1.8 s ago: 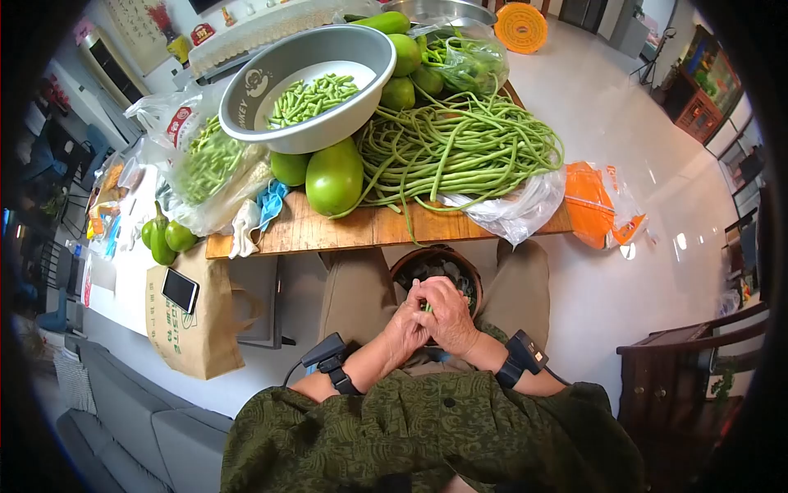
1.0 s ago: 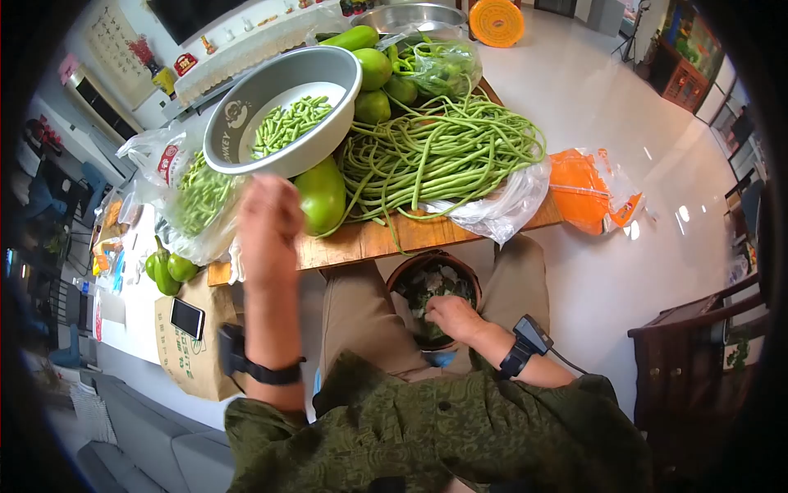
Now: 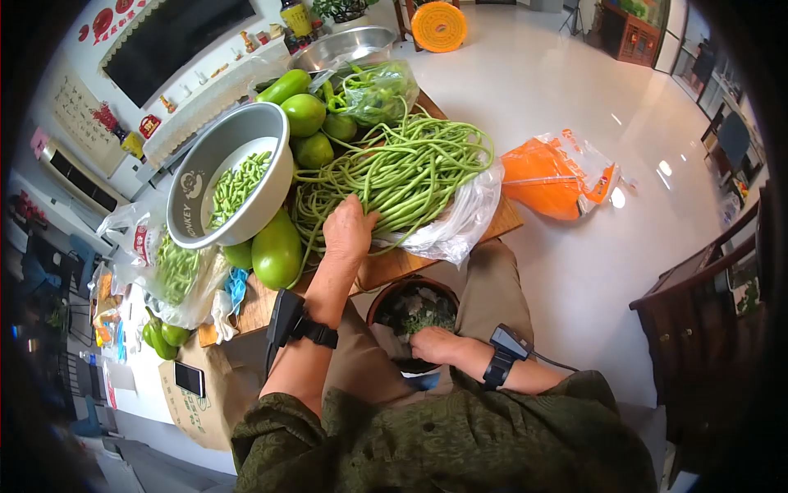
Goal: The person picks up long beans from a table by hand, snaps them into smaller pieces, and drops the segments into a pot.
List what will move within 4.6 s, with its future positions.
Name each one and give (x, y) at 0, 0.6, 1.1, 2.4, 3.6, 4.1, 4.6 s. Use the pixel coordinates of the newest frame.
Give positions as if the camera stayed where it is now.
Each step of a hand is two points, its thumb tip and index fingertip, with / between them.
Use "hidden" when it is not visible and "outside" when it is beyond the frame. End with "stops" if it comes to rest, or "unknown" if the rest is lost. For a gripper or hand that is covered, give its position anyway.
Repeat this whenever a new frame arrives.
long green bean: hidden (310, 227) (353, 268) (355, 268) (350, 266) (341, 273) (354, 264)
left hand: (374, 214)/(357, 212) (301, 261)/(307, 264) (380, 318)/(380, 324) (404, 333)/(398, 333) (393, 322)/(397, 325) (386, 320)/(391, 323) (387, 316)/(386, 319)
right hand: (415, 353)/(420, 348) (415, 353)/(417, 348) (406, 330)/(401, 336) (407, 336)/(409, 347) (409, 330)/(413, 329) (412, 321)/(414, 323) (406, 328)/(402, 332)

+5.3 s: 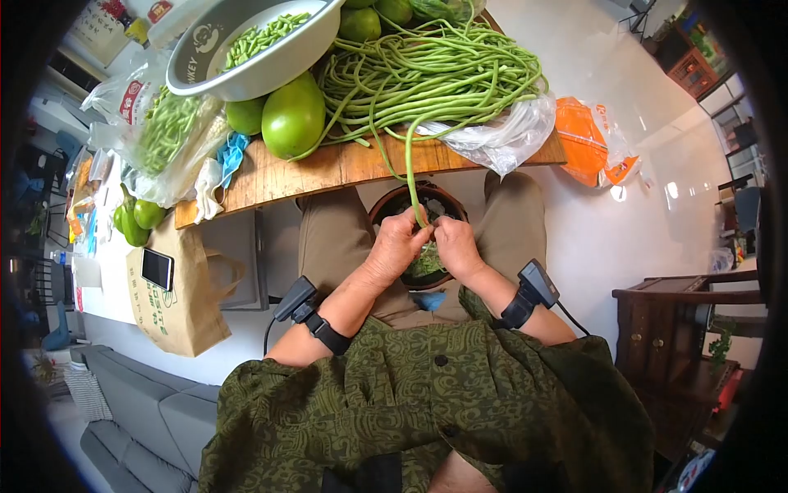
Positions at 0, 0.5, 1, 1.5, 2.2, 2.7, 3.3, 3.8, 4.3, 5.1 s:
long green bean: (409, 145) (396, 144) (399, 148) (414, 147) (425, 159) (420, 147) (269, 169) (295, 284) (340, 260) (325, 268)
left hand: (430, 227)/(423, 228) (427, 219)/(427, 222) (419, 212)/(411, 218) (427, 226)/(422, 226) (415, 190)/(412, 196) (427, 138)/(455, 137) (261, 167)/(287, 126) (284, 272)/(291, 268) (294, 259)/(286, 268) (426, 248)/(425, 259)
right hand: (435, 227)/(436, 232) (427, 226)/(428, 231) (426, 234)/(426, 238) (436, 228)/(437, 235) (417, 260)/(417, 269) (424, 253)/(423, 263) (426, 254)/(425, 263) (424, 253)/(422, 261) (434, 241)/(430, 247) (431, 248)/(434, 249)

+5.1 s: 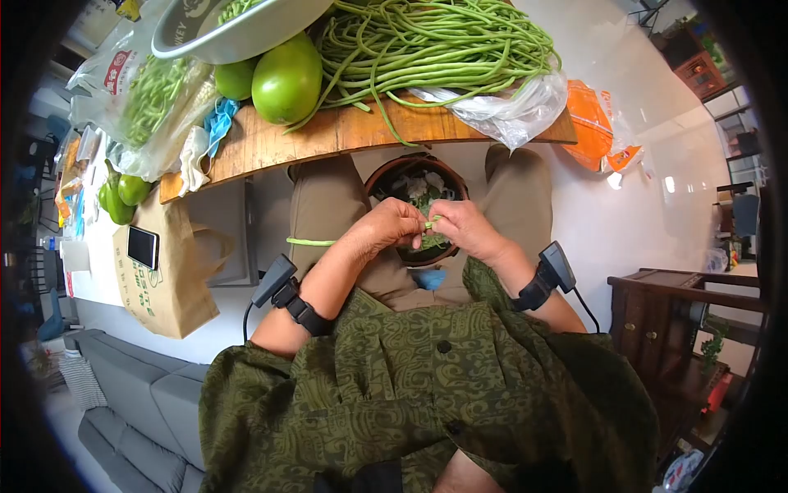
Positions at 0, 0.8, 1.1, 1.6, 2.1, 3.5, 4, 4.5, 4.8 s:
long green bean: (318, 243) (318, 241) (318, 241) (312, 241) (326, 240) (282, 263) (289, 261) (304, 248) (309, 247)
left hand: (427, 223)/(426, 235) (429, 199)/(434, 202) (428, 203)/(431, 200) (418, 226)/(417, 231) (421, 226)/(413, 223) (418, 250)/(421, 248) (413, 249)/(414, 244) (420, 226)/(420, 219) (429, 217)/(427, 214)
right hand: (433, 223)/(436, 224) (451, 193)/(444, 198) (430, 213)/(429, 210) (428, 224)/(428, 223) (428, 228)/(432, 228) (429, 238)/(430, 243) (427, 247)/(430, 240) (433, 209)/(436, 210) (443, 201)/(443, 216)

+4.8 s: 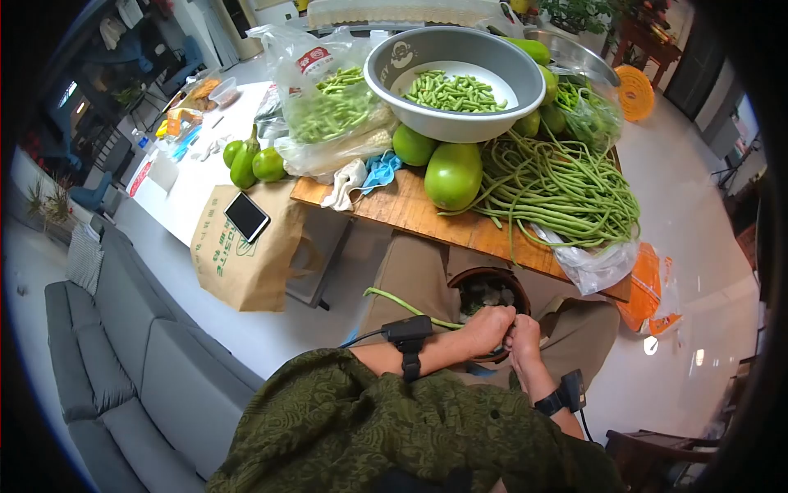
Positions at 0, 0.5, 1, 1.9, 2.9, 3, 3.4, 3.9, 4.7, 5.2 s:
left hand: (505, 323)/(504, 320) (505, 320)/(501, 316) (512, 295)/(518, 301) (513, 312)/(509, 319) unknown
right hand: (517, 315)/(514, 326) (518, 311)/(515, 316) (539, 302)/(531, 312) (520, 310)/(519, 312) (522, 308)/(520, 310) (517, 309)/(516, 311) (512, 314)/(509, 318) (514, 312)/(511, 317) (513, 311)/(513, 311) (506, 313)/(505, 317)

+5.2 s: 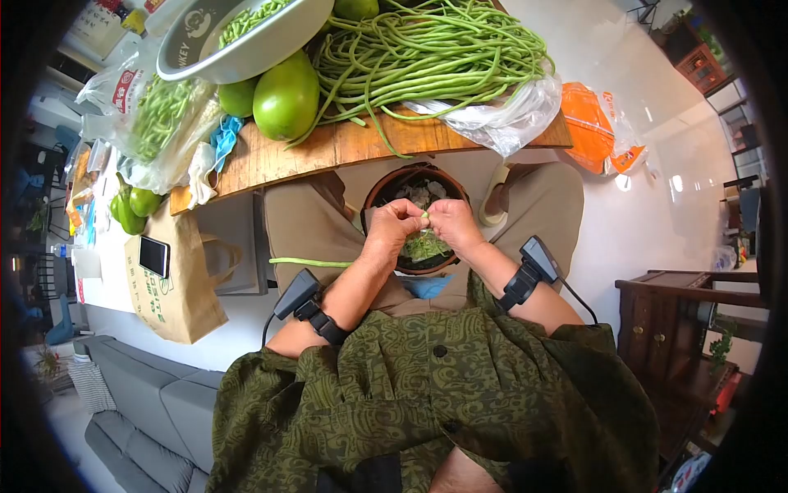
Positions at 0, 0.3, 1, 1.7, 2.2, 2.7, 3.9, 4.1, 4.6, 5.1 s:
handful of snapped bean pieces: hidden hidden hidden hidden hidden hidden (449, 221) (450, 224) (448, 227) (445, 236)
left hand: (426, 217)/(424, 217) (416, 205)/(421, 202) (418, 231)/(424, 240) (410, 241)/(407, 237) (416, 218)/(415, 224) (427, 220)/(421, 223) (412, 203)/(416, 204) (417, 205)/(417, 207) (426, 212)/(422, 216) (423, 205)/(423, 208)
right hand: (426, 213)/(428, 218) (432, 215)/(434, 220) (431, 210)/(430, 215) (420, 237)/(426, 241) (427, 224)/(432, 224) (436, 216)/(437, 228) (442, 200)/(436, 205) (437, 204)/(432, 204) (432, 206)/(432, 210) (429, 214)/(431, 219)

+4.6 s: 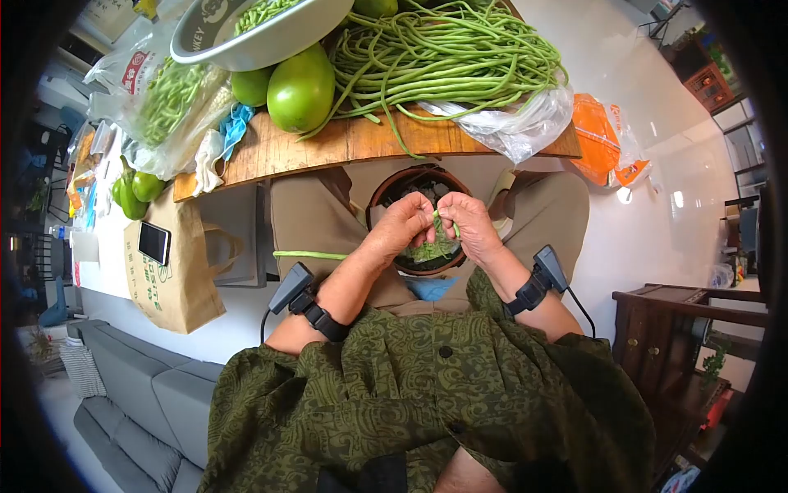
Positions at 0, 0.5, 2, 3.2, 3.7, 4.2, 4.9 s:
long green bean: (313, 254) (321, 253) (354, 220) (344, 201) (354, 186) stops
handful of snapped bean pieces: (456, 229) (453, 238) (465, 227) hidden hidden (450, 231) (451, 245)
left hand: (436, 213)/(431, 217) (433, 206)/(432, 209) (441, 230)/(436, 213) (415, 211)/(417, 218) (440, 215)/(439, 220) (419, 196)/(422, 207) (425, 215)/(424, 222)
right hand: (441, 207)/(441, 211) (437, 215)/(439, 221) (455, 199)/(453, 204) (431, 222)/(428, 234) (445, 214)/(438, 225) (439, 218)/(437, 218) (430, 226)/(434, 235)

